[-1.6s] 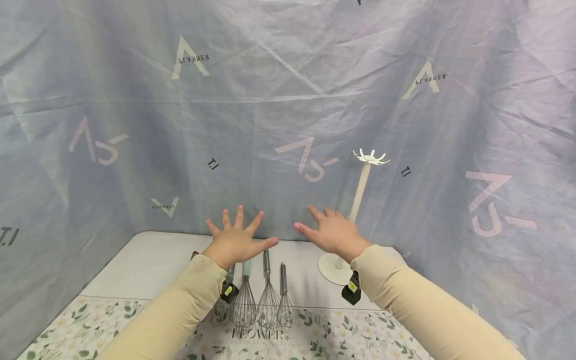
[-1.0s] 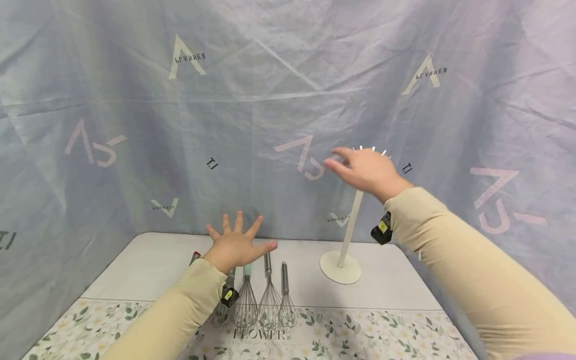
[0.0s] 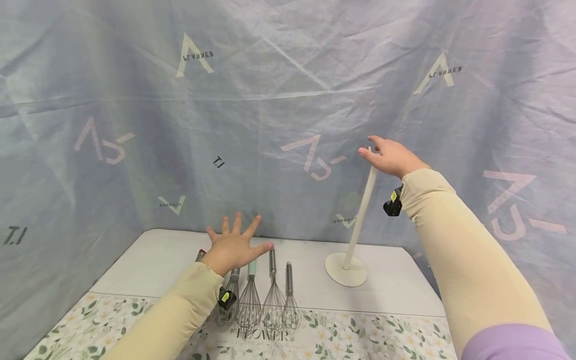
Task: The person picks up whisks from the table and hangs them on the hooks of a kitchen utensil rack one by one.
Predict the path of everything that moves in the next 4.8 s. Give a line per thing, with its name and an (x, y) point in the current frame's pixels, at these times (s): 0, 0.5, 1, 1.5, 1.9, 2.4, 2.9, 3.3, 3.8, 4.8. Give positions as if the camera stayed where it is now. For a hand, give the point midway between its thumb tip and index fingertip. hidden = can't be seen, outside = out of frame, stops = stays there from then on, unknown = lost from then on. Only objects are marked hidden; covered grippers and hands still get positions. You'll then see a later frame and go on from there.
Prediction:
steel whisk with red tip: (200, 257) (200, 257) (200, 257) (200, 257) (200, 257) (200, 257) (200, 257) (182, 274) (181, 273) (190, 254)
left hand: (265, 229) (247, 219) (216, 222) (199, 249) (193, 256) (188, 259) (192, 264) (195, 268) (195, 266) (198, 242)

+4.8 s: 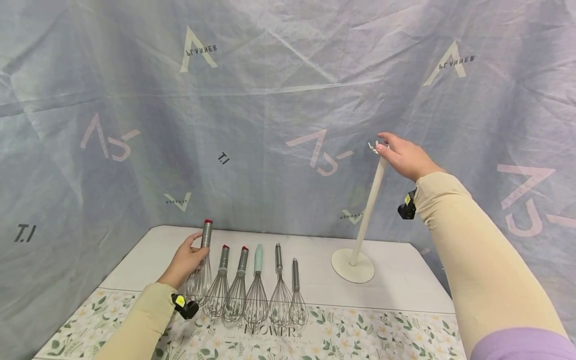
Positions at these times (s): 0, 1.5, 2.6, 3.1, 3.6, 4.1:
steel whisk with red tip: (203, 259) (227, 241) (251, 227) (269, 214) (278, 201) (290, 182)
left hand: (204, 241) (227, 222) (252, 210) (274, 196) (284, 185) (295, 172)

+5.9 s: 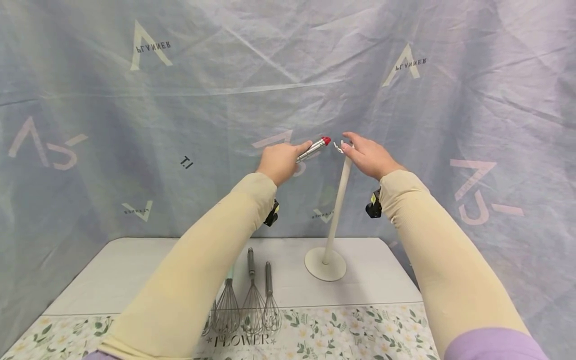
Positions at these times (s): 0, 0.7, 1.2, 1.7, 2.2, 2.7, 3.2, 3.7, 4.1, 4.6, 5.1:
steel whisk with red tip: (301, 156) (310, 157) (312, 165) (319, 175) (323, 180) (323, 184) (326, 185) stops
left hand: (306, 156) (312, 157) (316, 164) (323, 173) (327, 180) (325, 193) (323, 202) (323, 208) (325, 207) (326, 209) (317, 214)

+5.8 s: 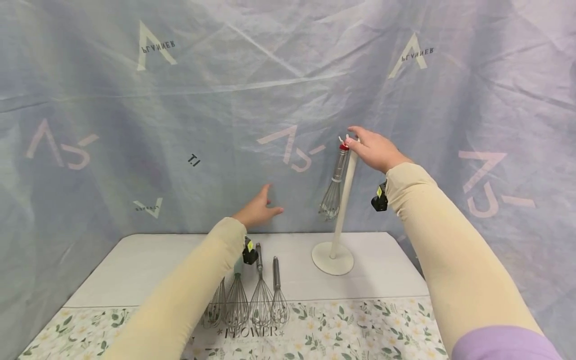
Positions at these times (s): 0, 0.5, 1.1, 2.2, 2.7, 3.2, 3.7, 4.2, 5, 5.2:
left hand: (278, 194) (238, 198) (204, 208) (179, 241) (180, 251) (183, 258) (183, 262) (182, 264) (192, 265) (195, 266)
right hand: (348, 133) (348, 134) (347, 134) (361, 136) (361, 138) (361, 137) (363, 134) (362, 132) (354, 134) (353, 134)

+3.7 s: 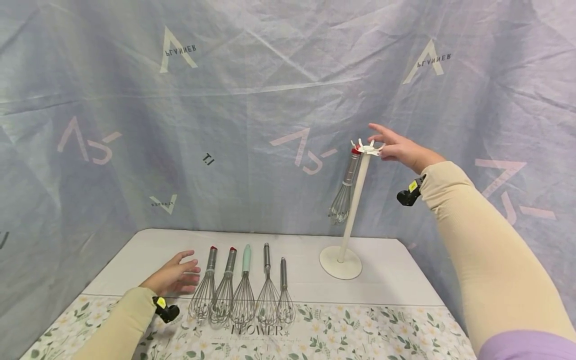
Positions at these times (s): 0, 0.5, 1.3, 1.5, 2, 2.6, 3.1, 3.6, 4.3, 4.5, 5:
steel whisk with red tip: (208, 281) (208, 281) (208, 281) (208, 281) (208, 281) (209, 280) (207, 279) (204, 274) (207, 261) (209, 258) (219, 245)
left hand: (195, 258) (193, 260) (203, 261) (205, 262) (210, 263) (210, 265) (209, 264) (205, 258) (207, 245) (209, 244) (217, 228)
right hand: (376, 138) (374, 137) (366, 138) stops

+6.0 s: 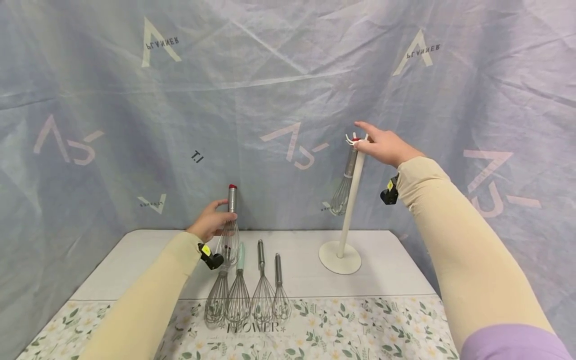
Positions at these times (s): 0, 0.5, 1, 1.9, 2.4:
steel whisk with red tip: (231, 224) (241, 212) (257, 200) (280, 176) (292, 163)
left hand: (232, 207) (243, 195) (259, 185) (285, 166) (296, 153)

